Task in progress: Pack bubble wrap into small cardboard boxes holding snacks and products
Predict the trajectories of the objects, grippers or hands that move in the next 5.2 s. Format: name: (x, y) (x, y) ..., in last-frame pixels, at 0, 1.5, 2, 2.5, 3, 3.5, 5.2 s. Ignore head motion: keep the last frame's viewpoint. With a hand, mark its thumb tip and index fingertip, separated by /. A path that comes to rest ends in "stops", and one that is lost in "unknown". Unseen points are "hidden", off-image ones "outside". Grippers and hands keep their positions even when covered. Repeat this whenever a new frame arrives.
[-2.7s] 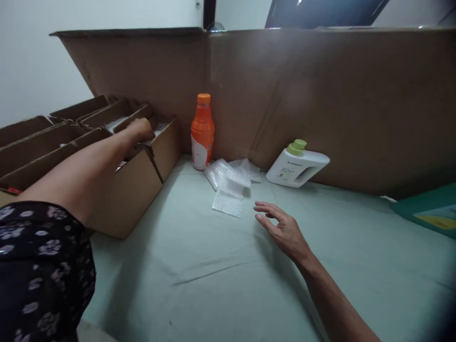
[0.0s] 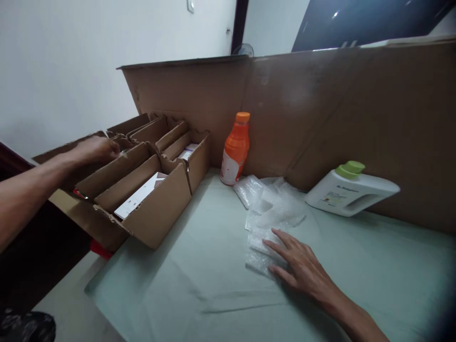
cardboard box with white chocolate-snack carton: (146, 204) (146, 204) (146, 204) (146, 204) (146, 204) (146, 204) (207, 280)
small folded bubble wrap piece: (262, 245) (262, 245) (262, 245) (262, 245) (262, 245) (269, 218) outside
small flat bubble wrap piece: (259, 264) (259, 264) (259, 264) (259, 264) (259, 264) (266, 228) hidden
left hand: (122, 143)/(114, 146) (119, 124)/(120, 122) unknown
right hand: (270, 264)/(264, 244) (265, 188)/(265, 185) (260, 201)/(260, 195) (261, 203)/(259, 197) (312, 212)/(304, 201) (278, 232)/(265, 215) (261, 340)/(256, 309)

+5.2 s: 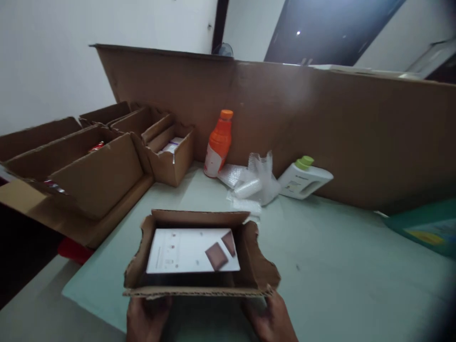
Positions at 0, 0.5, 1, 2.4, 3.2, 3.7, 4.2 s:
cardboard box with white chocolate-snack carton: (199, 256) (271, 292) (252, 238) (287, 240) (280, 239) (319, 268) (319, 268)
large bubble wrap sheet: (262, 178) (262, 178) (262, 178) (262, 178) (371, 204) (323, 276) outside
left hand: (164, 289)/(148, 265) (221, 297)/(211, 270) (215, 260)/(199, 246) unknown
right hand: (243, 295)/(239, 273) (293, 324)/(294, 295) unknown

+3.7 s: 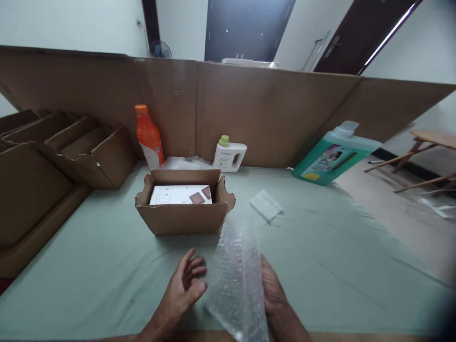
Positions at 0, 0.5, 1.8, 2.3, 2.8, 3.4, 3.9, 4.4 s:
large bubble wrap sheet: (231, 217) (193, 303) (188, 295) (188, 295) (188, 295) (189, 294) (192, 280) (192, 289)
left hand: (204, 282)/(200, 255) (188, 298)/(192, 283) (148, 243)/(138, 223) (164, 229)/(162, 209) (146, 321)/(153, 279) (159, 294)/(158, 305) (164, 271)/(161, 266) (188, 245)/(195, 231)

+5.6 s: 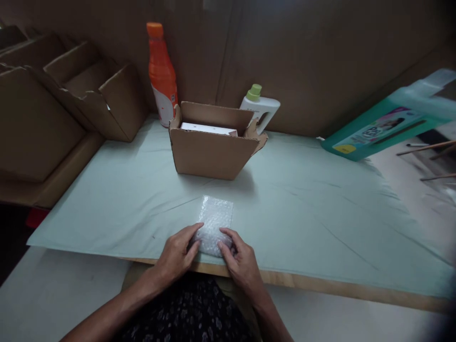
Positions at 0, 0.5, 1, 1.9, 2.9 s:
cardboard box with white chocolate-snack carton: (213, 143) (213, 143) (213, 143) (213, 143) (221, 139)
large bubble wrap sheet: (214, 226) (210, 228) (206, 234) (214, 233) (257, 129)
left hand: (195, 241)/(203, 225) (192, 252)/(204, 241) (194, 235)/(194, 222) (211, 251)/(206, 220) (211, 138)/(209, 142)
right hand: (222, 244)/(218, 233) (220, 248)/(212, 241) (216, 249)/(209, 235) (224, 227)/(219, 219) (251, 130)/(261, 127)

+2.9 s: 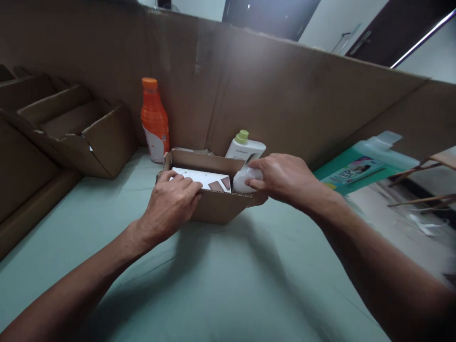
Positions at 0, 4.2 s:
cardboard box with white chocolate-snack carton: (210, 190) (171, 196)
large bubble wrap sheet: (246, 180) (221, 180)
right hand: (240, 179)/(249, 177) (212, 215)/(219, 194)

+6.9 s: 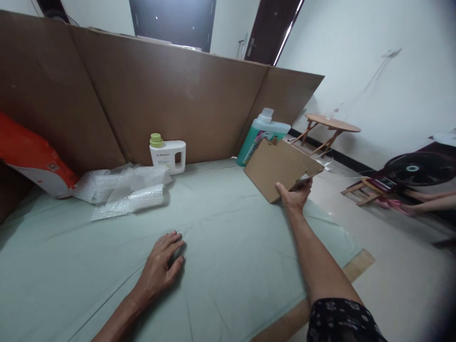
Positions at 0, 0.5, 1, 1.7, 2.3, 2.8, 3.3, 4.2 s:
cardboard box with white and purple packs: outside outside outside outside outside (127, 254) (123, 245) (115, 227)
small folded bubble wrap piece: (146, 198) (146, 198) (146, 198) (146, 198) (146, 198) (146, 198) (193, 189) (205, 239)
left hand: (178, 255)/(183, 243) (185, 317)/(188, 276) outside outside outside outside/(54, 318) unknown

